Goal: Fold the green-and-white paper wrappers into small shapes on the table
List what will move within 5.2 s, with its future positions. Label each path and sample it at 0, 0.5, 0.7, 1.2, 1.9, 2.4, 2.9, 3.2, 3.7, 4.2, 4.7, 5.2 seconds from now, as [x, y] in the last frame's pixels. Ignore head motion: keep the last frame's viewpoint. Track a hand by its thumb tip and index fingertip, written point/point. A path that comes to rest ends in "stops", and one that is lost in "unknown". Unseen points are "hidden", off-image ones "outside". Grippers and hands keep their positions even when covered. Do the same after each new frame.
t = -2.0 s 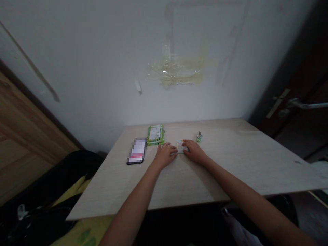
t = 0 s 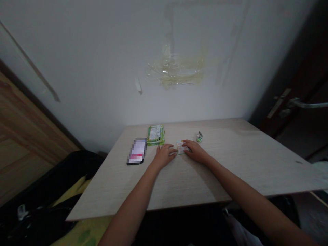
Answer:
right hand: [185, 151]/[182, 146] [187, 147]/[183, 146] [187, 148]/[183, 146] [187, 149]/[183, 146] [187, 149]/[183, 146] [187, 149]/[183, 146] [188, 146]/[187, 147] [188, 146]/[187, 147] [188, 146]/[186, 146] [188, 146]/[185, 145] [188, 146]/[184, 143] [188, 146]/[185, 140]

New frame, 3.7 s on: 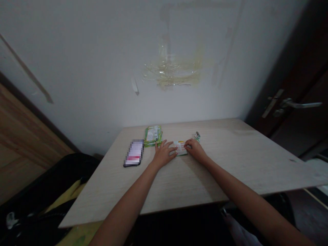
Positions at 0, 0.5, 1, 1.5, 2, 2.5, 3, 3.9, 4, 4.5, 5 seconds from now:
right hand: [186, 147]/[184, 147] [186, 147]/[183, 146] [186, 147]/[182, 144] [185, 147]/[183, 141] [183, 147]/[182, 145] [184, 150]/[181, 146] [186, 155]/[182, 147] [184, 152]/[183, 152] [184, 151]/[183, 151] [182, 146]/[180, 145] [182, 146]/[180, 142]

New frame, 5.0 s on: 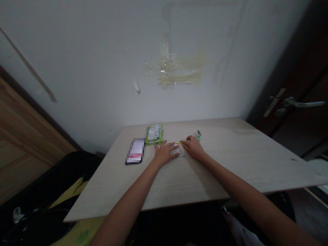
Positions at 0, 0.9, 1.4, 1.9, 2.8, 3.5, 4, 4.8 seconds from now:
right hand: [183, 145]/[180, 141] [184, 150]/[182, 143] [185, 154]/[182, 145] [185, 156]/[183, 145] [185, 149]/[184, 148] [184, 145]/[181, 143] [184, 146]/[181, 142] [182, 146]/[182, 145]

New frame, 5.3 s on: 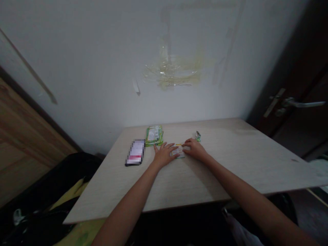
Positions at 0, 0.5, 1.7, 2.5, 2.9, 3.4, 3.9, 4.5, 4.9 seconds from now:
left hand: [179, 155]/[178, 147] [179, 155]/[178, 147] [179, 155]/[178, 147] [179, 155]/[178, 147] [180, 159]/[178, 148] [179, 160]/[177, 149] [179, 155]/[178, 149] [178, 155]/[176, 151] [174, 148]/[174, 151]

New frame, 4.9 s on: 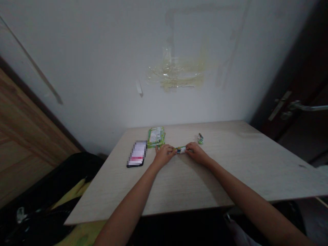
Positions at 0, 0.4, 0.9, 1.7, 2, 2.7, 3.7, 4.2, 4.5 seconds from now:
left hand: [176, 150]/[176, 153] [176, 149]/[177, 146] [177, 151]/[178, 151] [179, 153]/[180, 153] stops

